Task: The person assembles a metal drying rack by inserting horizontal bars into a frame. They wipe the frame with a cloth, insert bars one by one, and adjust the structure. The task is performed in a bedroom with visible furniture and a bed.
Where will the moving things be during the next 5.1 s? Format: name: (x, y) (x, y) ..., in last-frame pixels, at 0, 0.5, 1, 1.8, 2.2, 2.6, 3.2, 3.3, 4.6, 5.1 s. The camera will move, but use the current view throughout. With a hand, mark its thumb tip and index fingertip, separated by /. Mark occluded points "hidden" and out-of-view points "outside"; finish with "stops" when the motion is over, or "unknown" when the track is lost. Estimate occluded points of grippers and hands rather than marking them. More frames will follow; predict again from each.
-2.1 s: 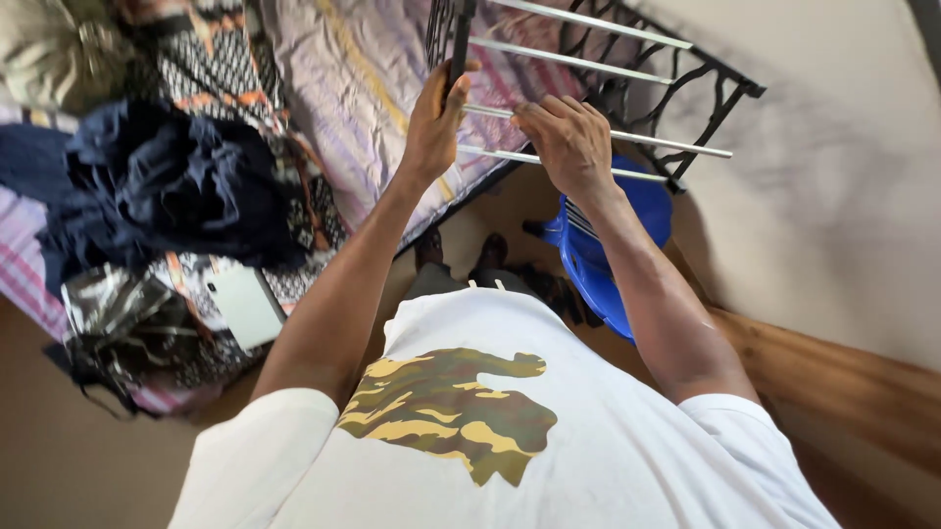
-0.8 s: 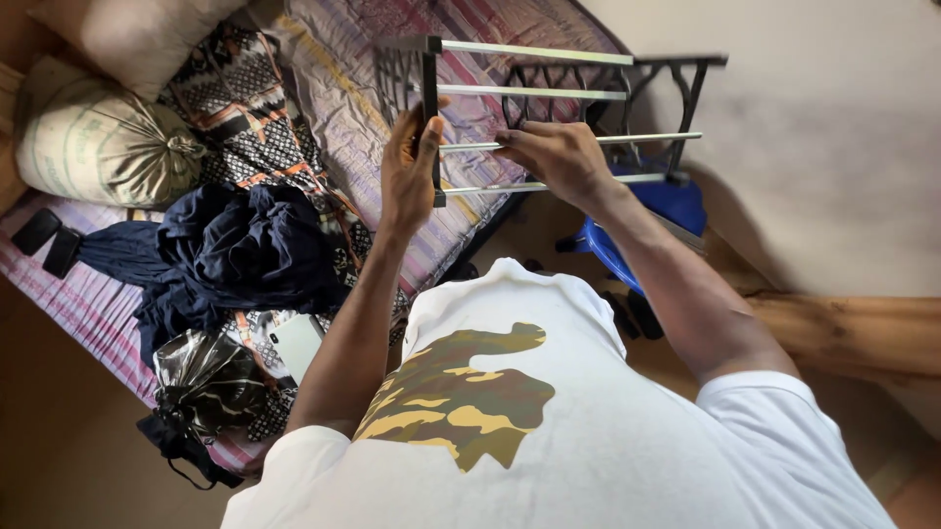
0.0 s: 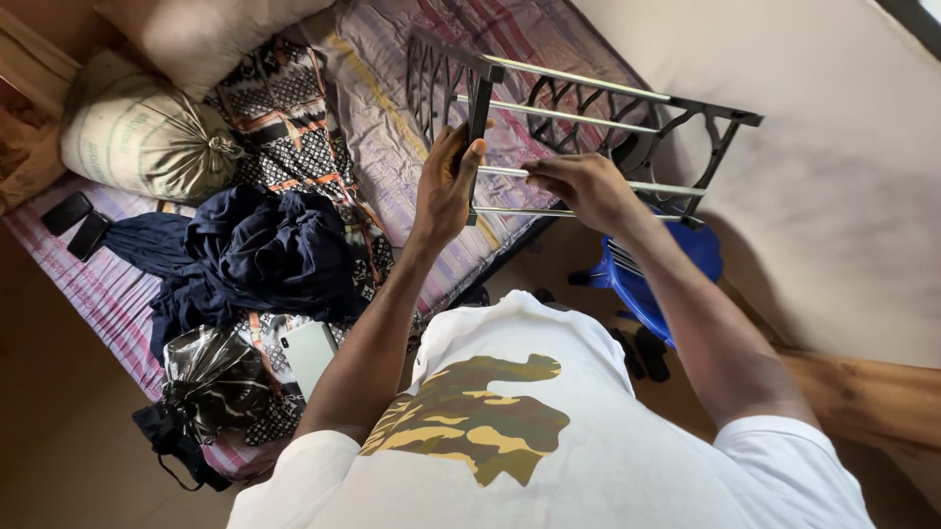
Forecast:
black lattice side panel: (448, 106) (447, 112) (445, 83) (457, 61) (451, 59) (457, 59) (452, 63) (455, 62) (423, 120) (428, 178)
black lattice side panel: (640, 140) (641, 132) (621, 119) (635, 91) (614, 101) (608, 107) (601, 99) (603, 99) (581, 139) hidden
silver metal rod: (591, 181) (593, 164) (587, 158) (585, 141) (573, 142) (571, 163) (576, 174) (579, 167) (665, 254) (678, 245)
silver metal rod: (576, 215) (580, 215) (568, 206) (569, 190) (557, 197) (552, 209) (551, 205) (548, 206) (530, 196) (515, 216)
silver metal rod: (576, 78) (568, 78) (557, 62) (568, 33) (558, 44) (562, 56) (561, 56) (563, 59) (515, 126) (523, 155)
silver metal rod: (556, 115) (560, 118) (543, 105) (556, 81) (542, 91) (545, 102) (542, 99) (544, 102) (517, 140) (498, 171)
left hand: (479, 143)/(492, 124) (465, 142)/(478, 127) (472, 128)/(484, 112) (472, 94)/(488, 83) (467, 100)/(480, 89) (472, 116)/(484, 107) (484, 131)/(493, 121) (485, 130)/(494, 118) (487, 210)/(476, 203) (528, 262)/(510, 259)
right hand: (536, 181)/(522, 164) (503, 178)/(490, 162) (502, 165)/(491, 154) (515, 143)/(486, 116) (485, 138)/(480, 130) (488, 156)/(480, 153) (501, 169)/(494, 168) (499, 168)/(486, 154) (600, 215)/(603, 205) (631, 223)/(630, 213)

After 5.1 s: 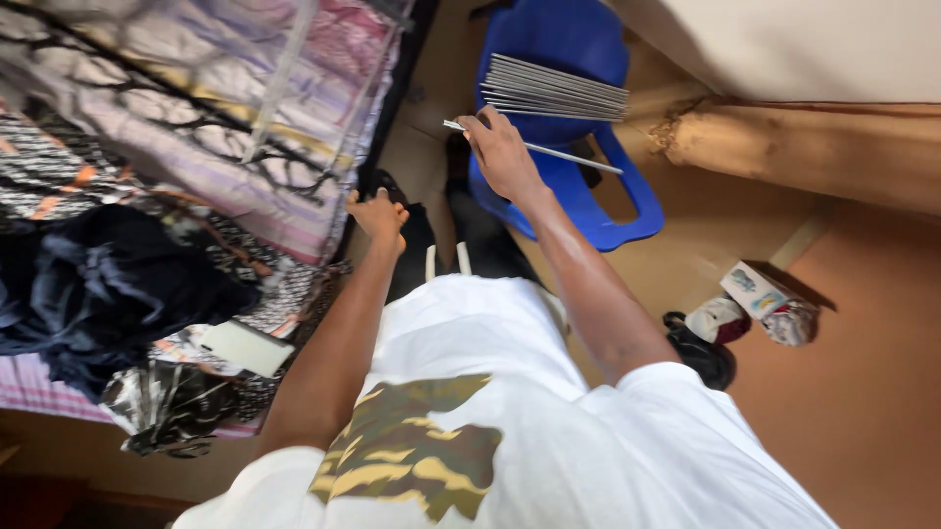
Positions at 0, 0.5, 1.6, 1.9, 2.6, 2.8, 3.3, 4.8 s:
black lattice side panel: (169, 118) (169, 118) (169, 118) (258, 167) outside outside outside (22, 197)
black lattice side panel: hidden hidden hidden hidden (246, 145) (174, 211) (272, 264) (369, 163)
silver metal rod: (532, 147) (561, 116) hidden hidden hidden hidden hidden hidden
silver metal rod: (357, 103) (357, 103) (357, 103) (340, 130) (274, 153) (269, 127) (318, 110) (306, 85)
silver metal rod: (287, 66) (287, 66) (287, 66) (257, 53) outside outside (123, 91) (203, 73)
silver metal rod: (282, 81) (282, 81) hidden hidden (115, 42) (68, 101) (185, 140) (210, 116)
left hand: (386, 192)/(367, 190) (498, 154)/(500, 141) (389, 207)/(384, 207) (318, 190)/(297, 193) outside outside outside (51, 186)/(67, 153)
right hand: (467, 136)/(461, 120) (509, 124)/(504, 118) (436, 108)/(436, 97) (397, 134)/(392, 121) (101, 254)/(38, 230) (41, 257)/outside (125, 229)/(34, 216) (121, 172)/(101, 136)

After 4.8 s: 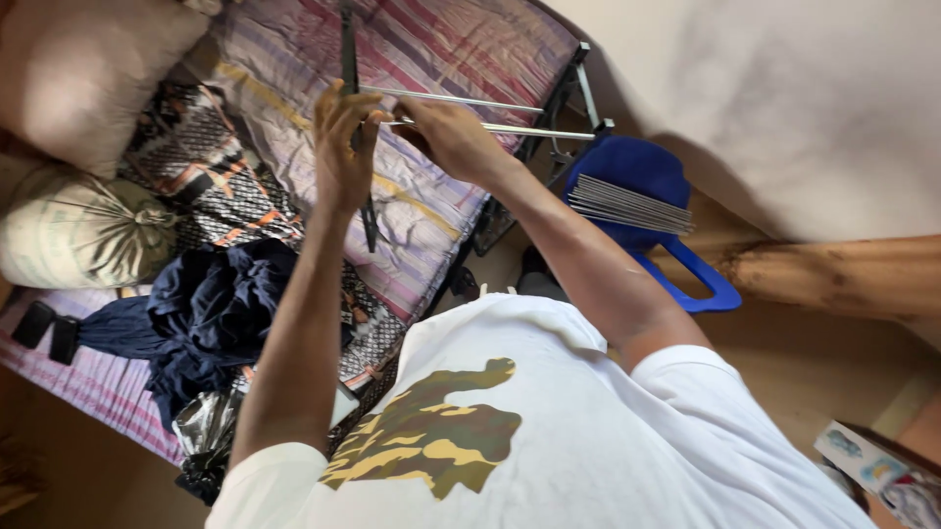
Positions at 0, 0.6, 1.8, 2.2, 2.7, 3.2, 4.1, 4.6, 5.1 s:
black lattice side panel: (356, 125) (373, 123) (391, 122) stops
black lattice side panel: (547, 140) (542, 149) (552, 148) (546, 147) (551, 150) (553, 151) (571, 153) (576, 143) (564, 158)
silver metal rod: (488, 128) (489, 136) (466, 184) (464, 190) (461, 192) (466, 210) (511, 197) (568, 170) (566, 180)
silver metal rod: (448, 98) (478, 86) (565, 77) stops
silver metal rod: (441, 123) (485, 107) (544, 108) stops
left hand: (379, 117)/(380, 113) (396, 136)/(380, 130) (524, 170)/(521, 188) (518, 172)/(519, 195) (526, 182)/(520, 179) (524, 192)/(518, 192) (532, 192)/(530, 196) (584, 153)/(593, 157) (550, 127)/(538, 114)
right hand: (402, 128)/(399, 109) (589, 94)/(630, 50) (581, 166)/(585, 132) (581, 171)/(579, 134) (583, 169)/(583, 134) (584, 172)/(582, 135) (609, 168)/(614, 141) (587, 177)/(583, 159) (577, 184)/(572, 175)

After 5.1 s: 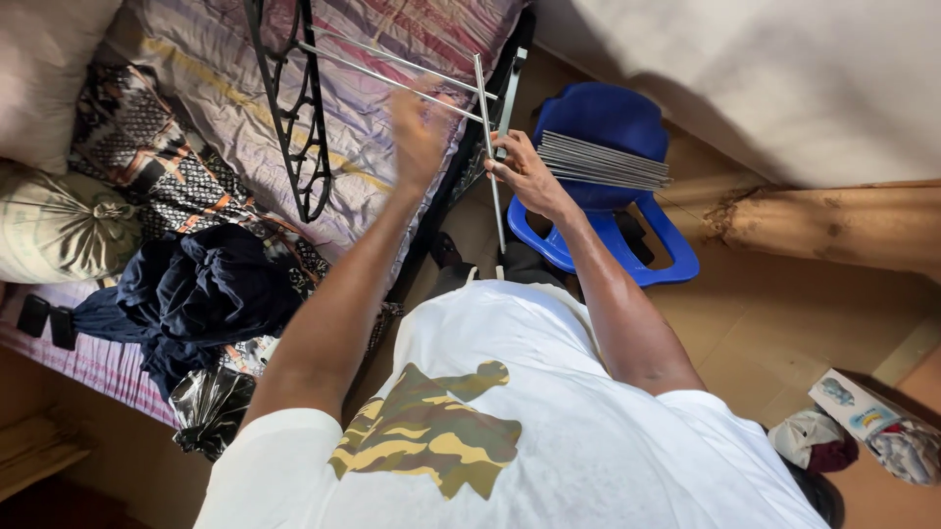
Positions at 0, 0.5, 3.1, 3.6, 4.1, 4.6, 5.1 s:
black lattice side panel: (291, 96) (295, 90) (304, 117) stops
black lattice side panel: (493, 125) (496, 116) (461, 134) stops
silver metal rod: (490, 153) (499, 155) hidden (483, 102) (577, 126) (584, 161) (583, 146)
left hand: (447, 101)/(434, 85) (301, 79)/(245, 16) (452, 176)/(430, 150) (441, 156)/(440, 146) (445, 151)/(442, 138) stops

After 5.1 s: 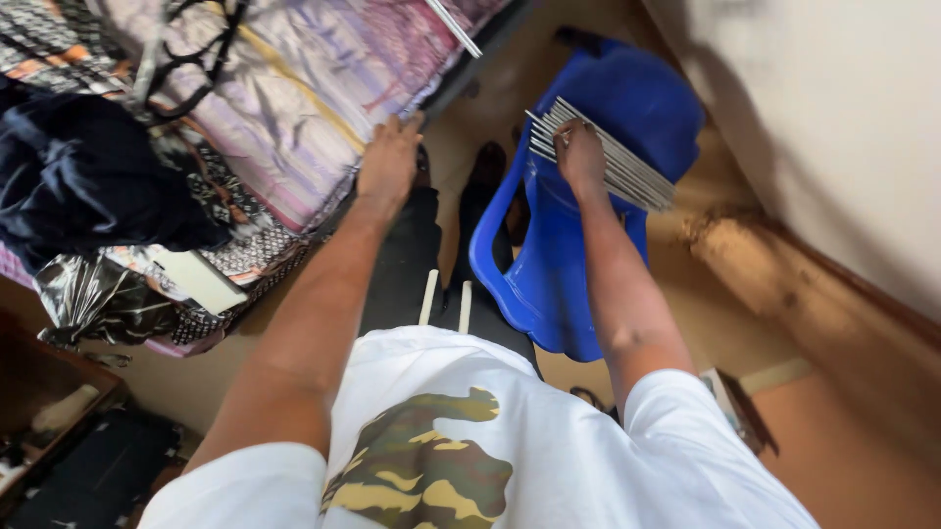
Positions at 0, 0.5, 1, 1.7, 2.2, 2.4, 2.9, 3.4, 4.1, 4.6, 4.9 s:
black lattice side panel: (191, 44) (191, 44) (191, 44) (144, 30) outside outside hidden hidden hidden hidden outside
black lattice side panel: (463, 71) (427, 93) (378, 111) (282, 49) (437, 75) (498, 140) (504, 164) (387, 152) (331, 68) (426, 9) outside
silver metal rod: hidden hidden hidden hidden (272, 182) (285, 236) (164, 339) (43, 195) (130, 93) (186, 23) outside
silver metal rod: hidden hidden hidden hidden (299, 119) (267, 189) (114, 234) outside outside outside outside
left hand: (419, 136)/(419, 112) (369, 144)/(367, 115) (286, 152)/(291, 126) (303, 149)/(283, 86) (85, 75)/outside outside outside outside outside outside outside
right hand: (557, 135)/(561, 129) (495, 86)/(495, 72) (391, 110)/(417, 110) (288, 16)/(323, 17) (177, 139)/(173, 97) (72, 110)/outside unknown

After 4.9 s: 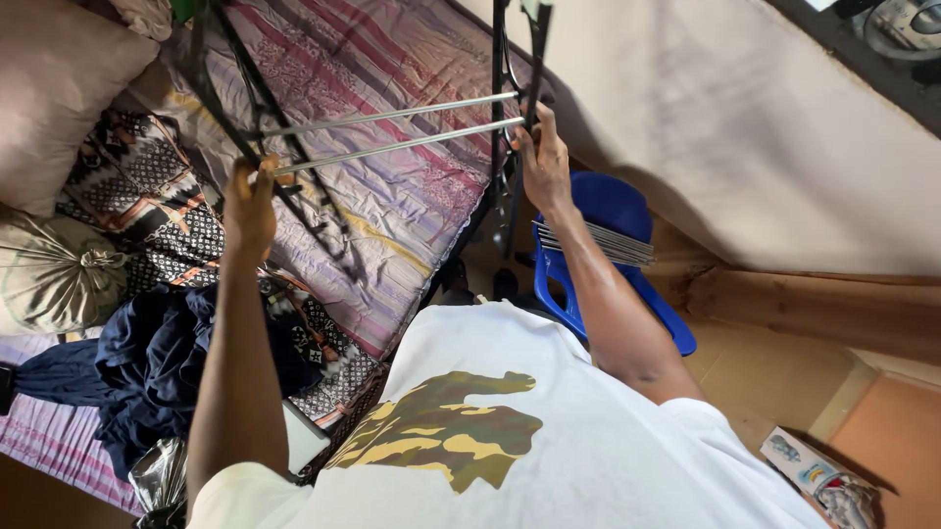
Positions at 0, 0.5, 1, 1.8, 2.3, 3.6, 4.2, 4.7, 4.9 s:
black lattice side panel: (265, 140) (192, 204) stops
black lattice side panel: (518, 110) (484, 109) (465, 106) (439, 105) (437, 98) (493, 105) (489, 107) (511, 114) (504, 105)
silver metal rod: (397, 145) (368, 147) (352, 188) (360, 203) (359, 207) hidden hidden hidden hidden
silver metal rod: (390, 115) (365, 113) (349, 150) (341, 167) (341, 166) (389, 107) (372, 128) (412, 144) (405, 144)
left hand: (260, 166)/(260, 158) (251, 176)/(224, 181) (461, 143)/(452, 137) (435, 139)/(433, 150) (446, 146)/(431, 146) (411, 262)/(416, 248) (490, 117)/(488, 107) (496, 141)/(509, 130) (495, 144)/(496, 146)
right hand: (518, 127)/(527, 103) (479, 122)/(485, 91) (473, 142)/(476, 120) (463, 150)/(454, 115) (460, 143)/(459, 119) (494, 118)/(497, 105) (490, 143)/(492, 133) (519, 127)/(523, 103) (514, 133)/(524, 101)

